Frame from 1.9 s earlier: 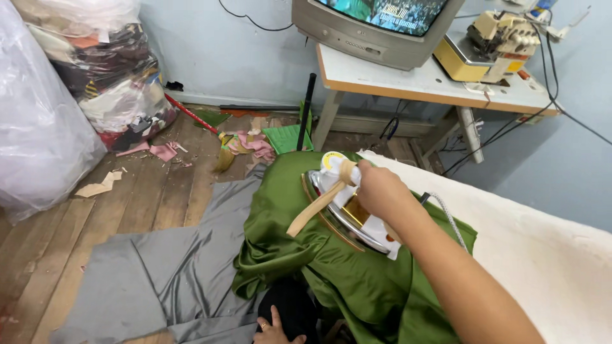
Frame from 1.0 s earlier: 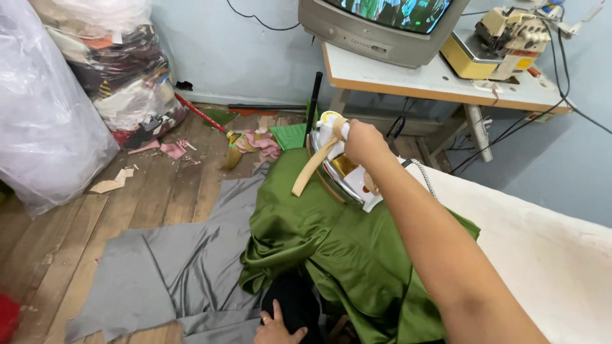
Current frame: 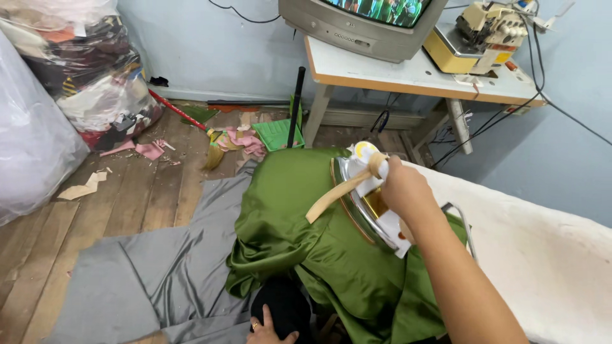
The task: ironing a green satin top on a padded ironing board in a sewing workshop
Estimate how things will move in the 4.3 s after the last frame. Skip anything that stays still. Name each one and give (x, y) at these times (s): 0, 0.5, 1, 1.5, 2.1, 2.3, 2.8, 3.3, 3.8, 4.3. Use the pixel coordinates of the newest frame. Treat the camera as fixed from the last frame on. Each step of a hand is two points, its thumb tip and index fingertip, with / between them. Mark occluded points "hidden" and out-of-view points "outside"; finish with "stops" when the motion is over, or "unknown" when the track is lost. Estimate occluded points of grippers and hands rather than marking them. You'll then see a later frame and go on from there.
chrome and white clothes iron: (374, 201) (351, 175) (325, 164) (332, 161) (327, 166) (350, 219) (349, 195) (335, 174) (351, 194) (334, 179)
right hand: (393, 185)/(389, 172) (363, 158)/(355, 148) (335, 142)/(325, 138) (338, 142)/(328, 138) (333, 149)/(324, 142) (361, 204)/(353, 194) (351, 185)/(358, 171) (334, 159)/(345, 147) (370, 178)/(364, 165) (349, 159)/(342, 155)

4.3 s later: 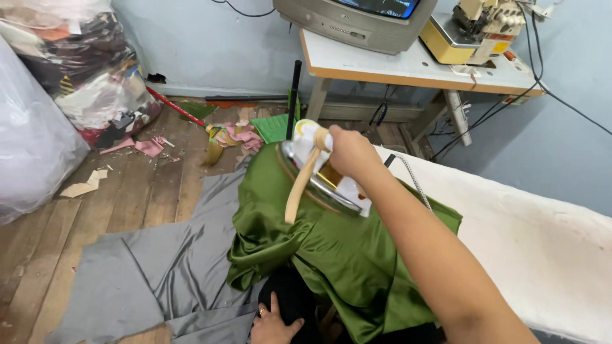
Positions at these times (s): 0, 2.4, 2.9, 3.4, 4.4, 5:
chrome and white clothes iron: (327, 172) (512, 197) (550, 230) (550, 230) (550, 230) (499, 193)
green satin top: (335, 239) (335, 239) (381, 215) (379, 202) (371, 201) (357, 211)
left hand: (303, 320)/(271, 293) (261, 265)/(261, 270) (347, 155)/(355, 157) (324, 140)/(330, 149) (347, 161)/(347, 158) (320, 131)/(312, 136)
right hand: (343, 152)/(336, 148) (523, 181)/(528, 175) (494, 197)/(506, 176) (384, 181)/(380, 183) (563, 210)/(602, 199) (514, 167)/(511, 166)

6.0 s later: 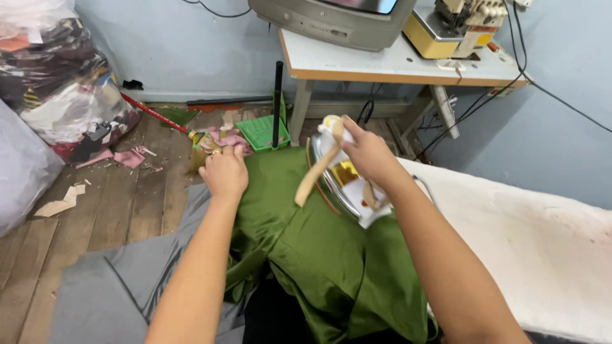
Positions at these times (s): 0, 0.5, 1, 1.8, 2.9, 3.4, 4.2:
chrome and white clothes iron: (345, 173) (339, 173) (331, 179) (323, 201) (317, 197) (317, 196) (315, 223)
green satin top: (318, 245) (323, 246) (320, 248) (325, 257) (324, 258) (321, 255) (325, 272)
right hand: (334, 149)/(334, 124) (333, 144)/(335, 120) (324, 160)/(325, 125) (326, 186)/(315, 148) (323, 180)/(313, 144) (322, 179)/(311, 143) (321, 209)/(311, 172)

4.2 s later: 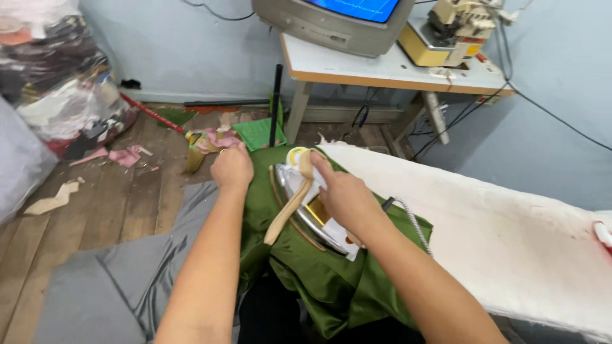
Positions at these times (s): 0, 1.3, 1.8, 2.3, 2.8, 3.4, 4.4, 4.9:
chrome and white clothes iron: (317, 205) (319, 188) (307, 194) (324, 184) (321, 190) (307, 181) (330, 162) (330, 158)
green satin top: (323, 260) (327, 249) (333, 246) stops
left hand: (240, 146)/(237, 155) (233, 140)/(232, 144) (230, 190)/(226, 182) (238, 180)/(231, 166) (235, 181)/(228, 168) (234, 181)/(228, 168) (235, 181)/(229, 169) (229, 188)/(222, 176)
right hand: (322, 193)/(313, 159) (326, 174)/(316, 141) (318, 179)/(303, 142) (337, 173)/(323, 140) (334, 175)/(319, 144) (320, 170)/(303, 133) (344, 144)/(328, 119) (338, 143)/(326, 117)

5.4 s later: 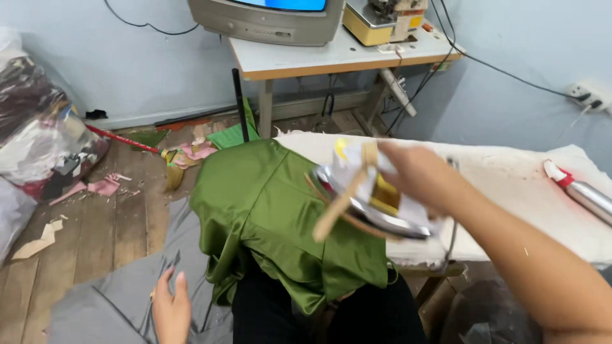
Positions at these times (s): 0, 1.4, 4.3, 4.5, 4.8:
chrome and white clothes iron: (378, 194) (335, 240) (268, 179) (271, 179) (264, 178)
left hand: (179, 275)/(172, 269) (276, 336)/(270, 323) unknown
right hand: (377, 168)/(373, 158) (344, 224)/(333, 204) (272, 163)/(265, 151) (278, 161)/(271, 152) (279, 159)/(265, 151)

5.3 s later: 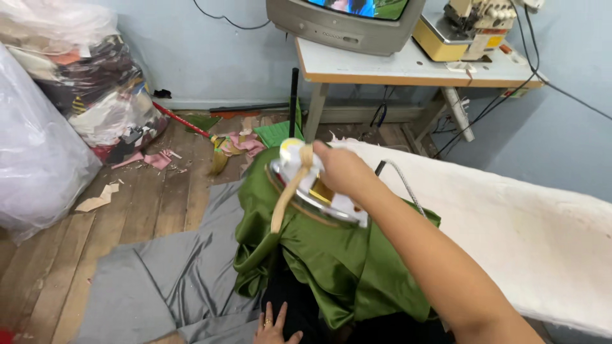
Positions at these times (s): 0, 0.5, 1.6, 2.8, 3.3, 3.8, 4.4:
chrome and white clothes iron: (318, 186) (311, 183) (339, 149) (355, 162) (362, 165) (357, 175) (352, 174)
right hand: (331, 171)/(320, 164) (329, 165)/(314, 154) (356, 128)/(348, 121) (359, 146)/(362, 133) (366, 151)/(369, 137) (364, 162)/(364, 154) (356, 154)/(358, 153)

